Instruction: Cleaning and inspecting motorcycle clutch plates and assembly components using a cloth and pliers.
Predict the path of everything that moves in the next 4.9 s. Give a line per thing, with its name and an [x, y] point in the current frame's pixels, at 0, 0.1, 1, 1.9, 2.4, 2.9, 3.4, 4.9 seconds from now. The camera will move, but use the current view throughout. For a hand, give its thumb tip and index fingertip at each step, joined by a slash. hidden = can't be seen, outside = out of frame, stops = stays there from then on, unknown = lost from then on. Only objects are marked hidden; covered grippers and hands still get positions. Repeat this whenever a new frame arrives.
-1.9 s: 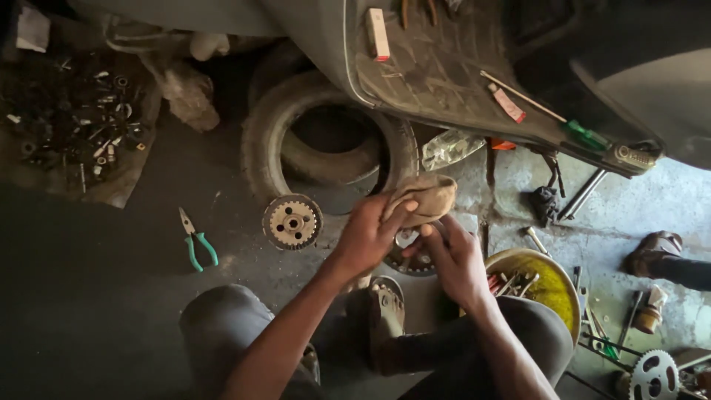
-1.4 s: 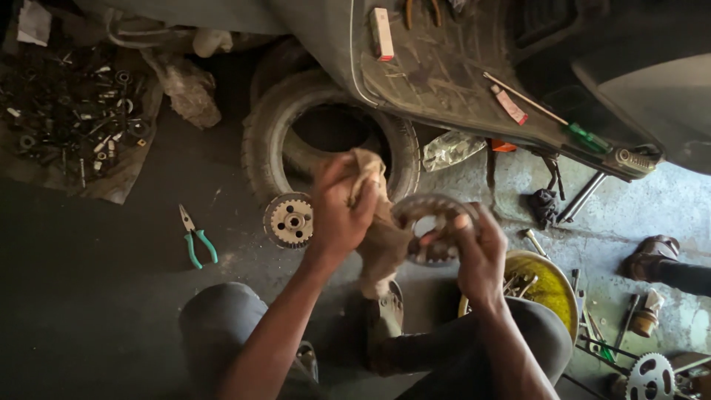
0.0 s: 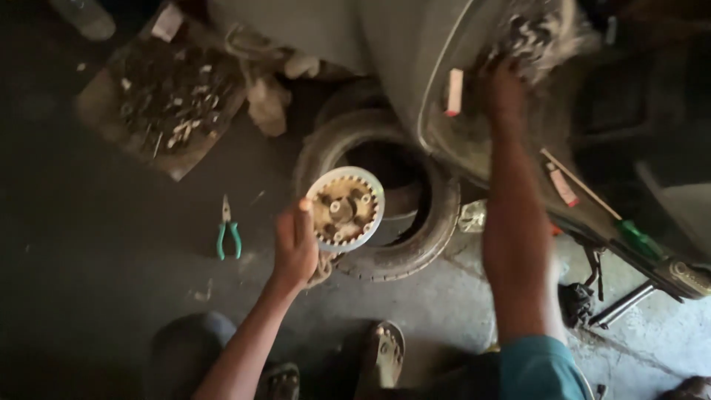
round metal clutch pressure plate with four posts: [344, 209] [345, 206] [366, 221] [360, 222] [361, 222] [361, 220] [362, 220] [355, 205]
dirty beige cloth rag: [322, 268] [322, 263] [301, 210] [294, 205] [292, 204] [289, 205] [284, 202] [337, 260]
orange-handled pliers: hidden hidden [383, 285] [381, 268] [378, 266] [379, 266] [383, 265] [401, 325]
left hand: [303, 205]/[324, 211] [302, 202]/[320, 216] [334, 213]/[344, 217] [334, 235]/[342, 225] [344, 240]/[346, 223] [344, 242]/[343, 224] [345, 244]/[345, 221] [335, 207]/[344, 201]
right hand: [480, 68]/[509, 56] [482, 65]/[511, 58] [395, 311]/[402, 266] [389, 300]/[399, 258] [378, 296]/[395, 256] [385, 289]/[393, 257] [384, 298]/[397, 251] [394, 314]/[388, 321]

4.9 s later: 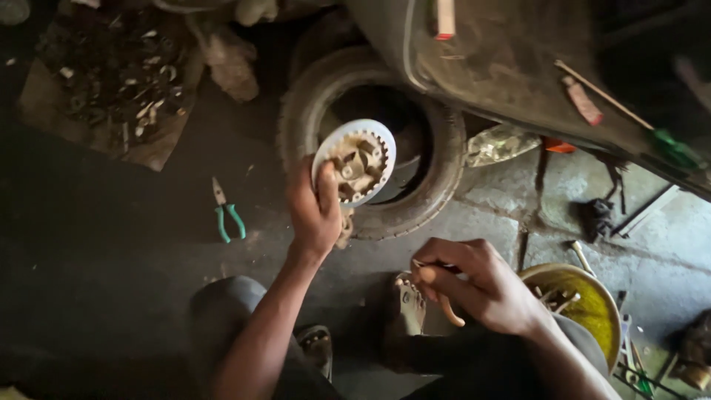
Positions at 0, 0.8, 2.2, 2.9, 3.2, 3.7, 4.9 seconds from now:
round metal clutch pressure plate with four posts: [354, 163] [389, 194] [398, 203] [359, 180] [368, 191] [373, 196] [388, 202]
dirty beige cloth rag: [345, 227] [315, 183] [309, 180] [343, 239] [350, 243] [352, 244] [299, 179]
orange-handled pliers: [441, 293] [424, 284] [415, 245] [437, 230] [432, 230] [433, 238] [433, 231]
left hand: [332, 169]/[341, 161] [361, 192]/[366, 187] [390, 212]/[375, 202] [320, 180]/[327, 178] [333, 187]/[338, 190] [340, 193]/[344, 186] [380, 220]/[364, 204]
right hand: [421, 274]/[415, 281] [411, 252]/[420, 235] [413, 242]/[425, 234] [426, 241]/[441, 220] [423, 237]/[439, 217] [417, 242]/[431, 212] [418, 231]/[421, 207]

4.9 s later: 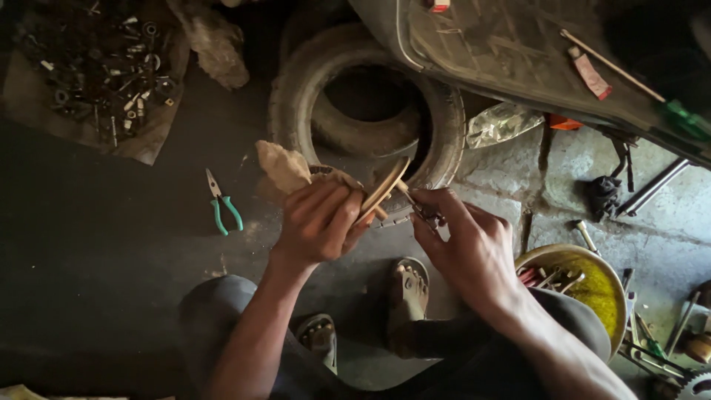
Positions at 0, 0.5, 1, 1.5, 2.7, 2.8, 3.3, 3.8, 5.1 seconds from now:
round metal clutch pressure plate with four posts: [383, 191] [386, 186] [322, 153] [302, 160] [361, 189] [362, 190] [372, 198] [370, 196] [306, 157]
dirty beige cloth rag: [287, 170] [280, 171] [246, 176] [305, 227] [286, 176] [285, 176] [278, 172] [274, 171] [311, 224]
orange-handled pliers: [433, 219] [414, 191] [455, 231] [454, 255] [406, 233] [407, 233] [406, 252] [404, 243] [394, 307]
left hand: [376, 211]/[358, 194] [379, 202]/[363, 189] [301, 170]/[306, 171] [255, 173]/[271, 166] [335, 195]/[330, 182] [336, 196]/[331, 186] [359, 212]/[347, 203] [359, 212]/[346, 202] [257, 168]/[274, 162]
right hand: [417, 220]/[420, 194] [419, 203]/[417, 186] [454, 240]/[443, 220] [463, 264]/[454, 241] [406, 242]/[418, 215] [406, 241]/[418, 215] [401, 231]/[408, 211] [400, 224]/[407, 210] [399, 289]/[391, 278]

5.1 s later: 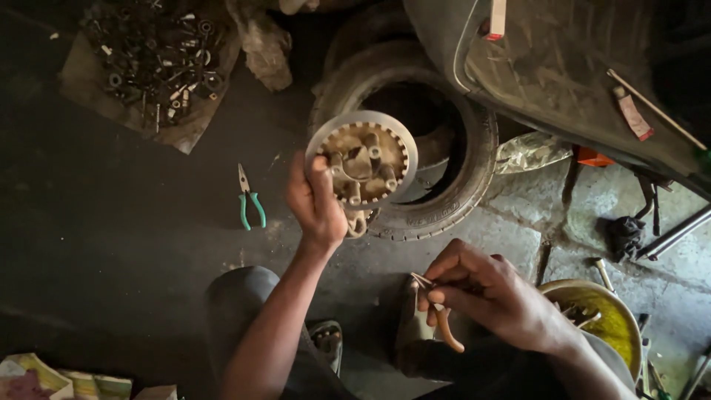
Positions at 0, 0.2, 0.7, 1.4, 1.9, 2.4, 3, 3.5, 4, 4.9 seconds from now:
round metal clutch pressure plate with four posts: [361, 160] [369, 167] [402, 187] [425, 212] [426, 215] [357, 160] [351, 152] [368, 140] [374, 142] [377, 141]
dirty beige cloth rag: [357, 223] [357, 228] [339, 177] [325, 178] [331, 181] [359, 219] [351, 219] [347, 213] [355, 210] [397, 240]
orange-handled pliers: [439, 308] [436, 306] [424, 264] [423, 286] [429, 263] [506, 209] [554, 71] stops
left hand: [317, 164]/[330, 161] [328, 168]/[339, 168] [375, 190]/[371, 178] [410, 230]/[396, 221] [413, 240]/[399, 229] [326, 169]/[337, 162] [319, 152]/[327, 154] [343, 135]/[353, 142] [341, 143]/[349, 155] [339, 134]/[356, 137]
right hand: [438, 294]/[430, 284] [435, 296]/[428, 283] [423, 262]/[427, 240] [417, 263]/[424, 245] [421, 264]/[433, 248] [517, 170]/[507, 160] [565, 48]/[567, 31] unknown

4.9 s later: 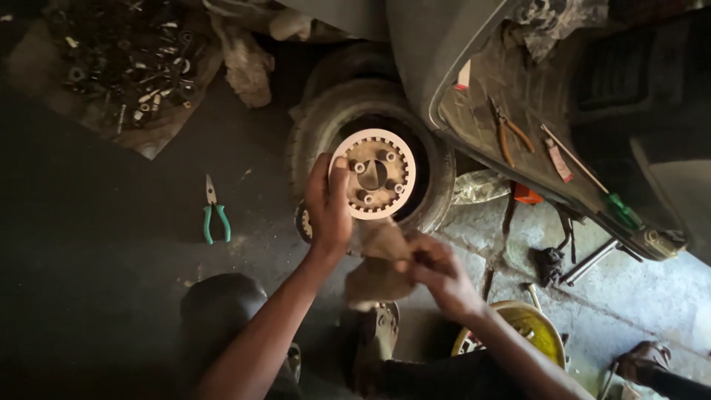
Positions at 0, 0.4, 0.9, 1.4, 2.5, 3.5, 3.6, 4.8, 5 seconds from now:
round metal clutch pressure plate with four posts: [372, 173] [351, 170] [379, 198] [393, 215] [393, 215] [397, 213] [398, 218] [392, 211] [391, 211]
dirty beige cloth rag: [378, 264] [504, 212] [461, 217] [422, 186] [418, 200] [426, 226] [420, 217] [413, 194] [415, 192]
left hand: [339, 163]/[353, 167] [321, 160]/[325, 135] [324, 167]/[381, 156] [371, 183]/[406, 181] [374, 189]/[404, 181] [370, 186]/[407, 178] [383, 194]/[417, 186] [378, 188]/[405, 177] [379, 191]/[405, 181]
right hand: [397, 270]/[398, 266] [552, 252]/[549, 246] [485, 229]/[495, 214] [402, 234]/[415, 195] [414, 236]/[418, 224] [448, 224]/[446, 218] [430, 221]/[429, 211] [407, 225]/[400, 215] [399, 225]/[398, 223]

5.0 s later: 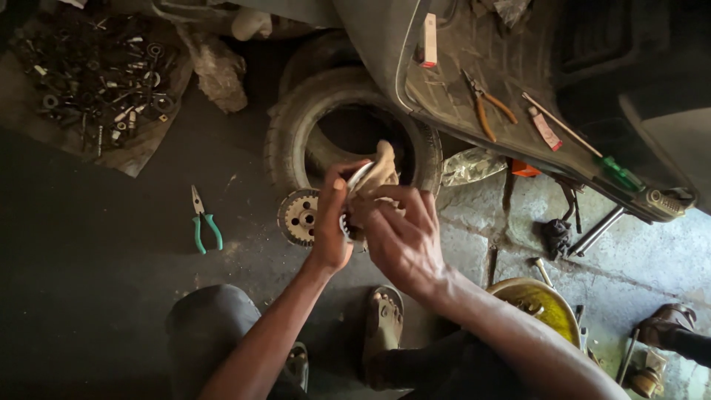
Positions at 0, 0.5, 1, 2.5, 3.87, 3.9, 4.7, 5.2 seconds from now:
round metal clutch pressure plate with four posts: [355, 200] [363, 201] [343, 188] [336, 182] [352, 181] [352, 181] [338, 184] [343, 191]
dirty beige cloth rag: [377, 178] [371, 171] [438, 183] [363, 184] [380, 187] [380, 187] [374, 206] [407, 183]
left hand: [338, 181]/[367, 167] [339, 176]/[364, 169] [288, 163]/[337, 147] [283, 168]/[319, 145] [313, 170]/[348, 151] [314, 170]/[349, 152] [294, 161]/[338, 146] [303, 164]/[338, 148]
right hand: [364, 213]/[362, 212] [372, 234]/[358, 228] [501, 169]/[509, 154] [352, 238]/[336, 224] [356, 232]/[337, 211] [357, 230]/[337, 211] [363, 221]/[356, 219] [416, 188]/[421, 175]

